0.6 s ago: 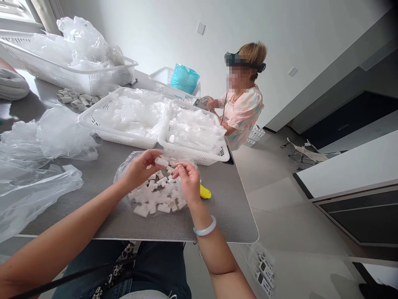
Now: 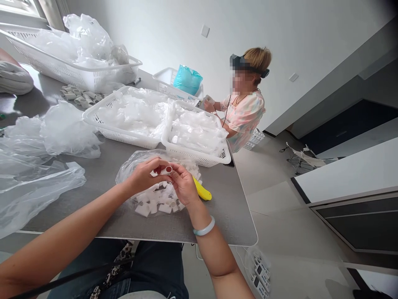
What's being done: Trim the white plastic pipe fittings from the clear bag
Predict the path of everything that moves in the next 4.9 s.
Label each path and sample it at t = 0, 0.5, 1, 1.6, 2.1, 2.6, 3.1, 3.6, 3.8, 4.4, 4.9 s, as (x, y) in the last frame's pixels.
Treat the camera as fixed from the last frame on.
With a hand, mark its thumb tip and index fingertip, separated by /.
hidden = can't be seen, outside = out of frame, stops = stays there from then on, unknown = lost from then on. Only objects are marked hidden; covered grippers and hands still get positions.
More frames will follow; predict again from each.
white plastic pipe fitting: (167, 170) (166, 170) (162, 165) (163, 166) (163, 168) (164, 168) (158, 165) (163, 160) (165, 165) (162, 163) (168, 165)
left hand: (172, 176)/(169, 170) (172, 177)/(169, 168) (169, 168)/(162, 165) (167, 170)/(160, 166) unknown
right hand: (170, 169)/(166, 165) (170, 169)/(166, 171) (171, 179)/(159, 182) (178, 169)/(174, 171) (174, 180)/(162, 183) (169, 179)/(161, 182) (167, 181)/(155, 181) (181, 172)/(171, 170) (175, 174)/(164, 167) (178, 173)/(173, 166) (171, 166)/(166, 166)

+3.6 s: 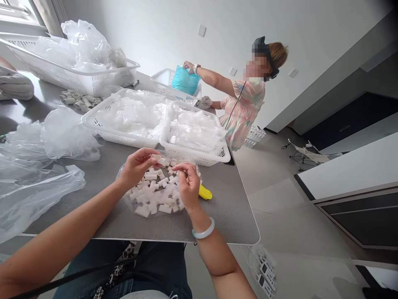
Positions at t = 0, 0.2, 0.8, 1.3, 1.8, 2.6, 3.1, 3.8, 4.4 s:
white plastic pipe fitting: (161, 160) (163, 166) (160, 164) (166, 165) (173, 163) (151, 123) (138, 107) (147, 134) (162, 178)
thin translucent plastic bag: hidden hidden hidden hidden hidden (132, 116) (126, 111) (136, 121) (145, 162)
left hand: (159, 159)/(158, 157) (164, 166)/(165, 165) (162, 165)/(160, 161) (160, 163)/(162, 162) (170, 165)/(171, 160) (121, 114)/(123, 114) (124, 95)/(122, 91) (134, 89)/(125, 95) (156, 123)/(150, 131)
right hand: (180, 171)/(170, 170) (174, 173)/(162, 167) (176, 172)/(171, 166) (169, 166)/(164, 166) (176, 160)/(173, 161) (150, 120)/(149, 125) (137, 100)/(138, 101) (144, 116)/(141, 122) (161, 172)/(157, 177)

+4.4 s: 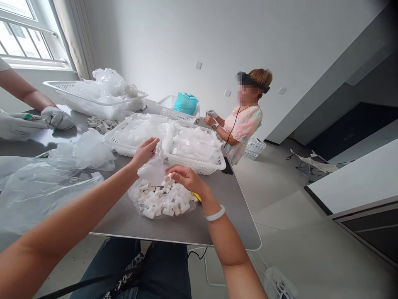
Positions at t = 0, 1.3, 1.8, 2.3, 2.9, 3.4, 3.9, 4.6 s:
thin translucent plastic bag: (154, 169) (173, 195) (196, 141) (195, 146) (195, 142) stops
left hand: (163, 138)/(158, 144) (167, 176)/(161, 175) (195, 129)/(197, 132) (191, 142)/(193, 140) (164, 182)/(169, 182) (167, 176)/(167, 174) (169, 178)/(172, 179) unknown
right hand: (166, 174)/(163, 180) (190, 181)/(194, 182) (206, 130)/(206, 131) (197, 145)/(198, 143) (175, 179)/(170, 183) (178, 179)/(171, 179) (173, 187)/(165, 193) (178, 184)/(169, 189)

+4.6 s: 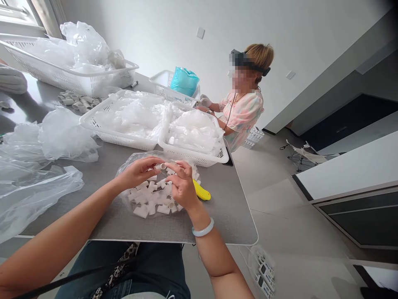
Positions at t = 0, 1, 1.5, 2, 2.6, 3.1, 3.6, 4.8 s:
right hand: (174, 180)/(163, 185) (178, 174)/(170, 175) (166, 182)/(157, 185) (164, 180)/(155, 185) (173, 182)/(162, 186) (161, 184)/(153, 187) (168, 179)/(157, 168) (166, 175)/(165, 169)

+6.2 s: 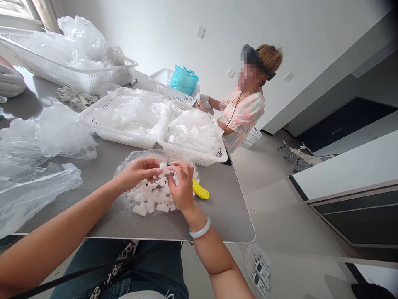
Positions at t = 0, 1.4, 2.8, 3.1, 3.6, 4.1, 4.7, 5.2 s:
yellow utility knife: (200, 190) (200, 190) (200, 190) (200, 190) (200, 190) (200, 179) (179, 171) (177, 175)
white plastic pipe fitting: (165, 169) (164, 168) (167, 170) (162, 167) (161, 163) (160, 161) (161, 163) (165, 170)
left hand: (165, 171)/(163, 173) (163, 171)/(165, 167) (164, 173)/(168, 170) (162, 170)/(164, 167) (161, 166)/(164, 162) (160, 164)/(165, 160) (159, 166)/(166, 160) (163, 171)/(170, 167)
right hand: (169, 173)/(164, 169) (171, 170)/(167, 166) (165, 174)/(163, 175) (165, 177)/(160, 168) (191, 167)/(185, 166) (201, 179)/(195, 170) (175, 168)/(168, 163) (164, 174)/(171, 178)

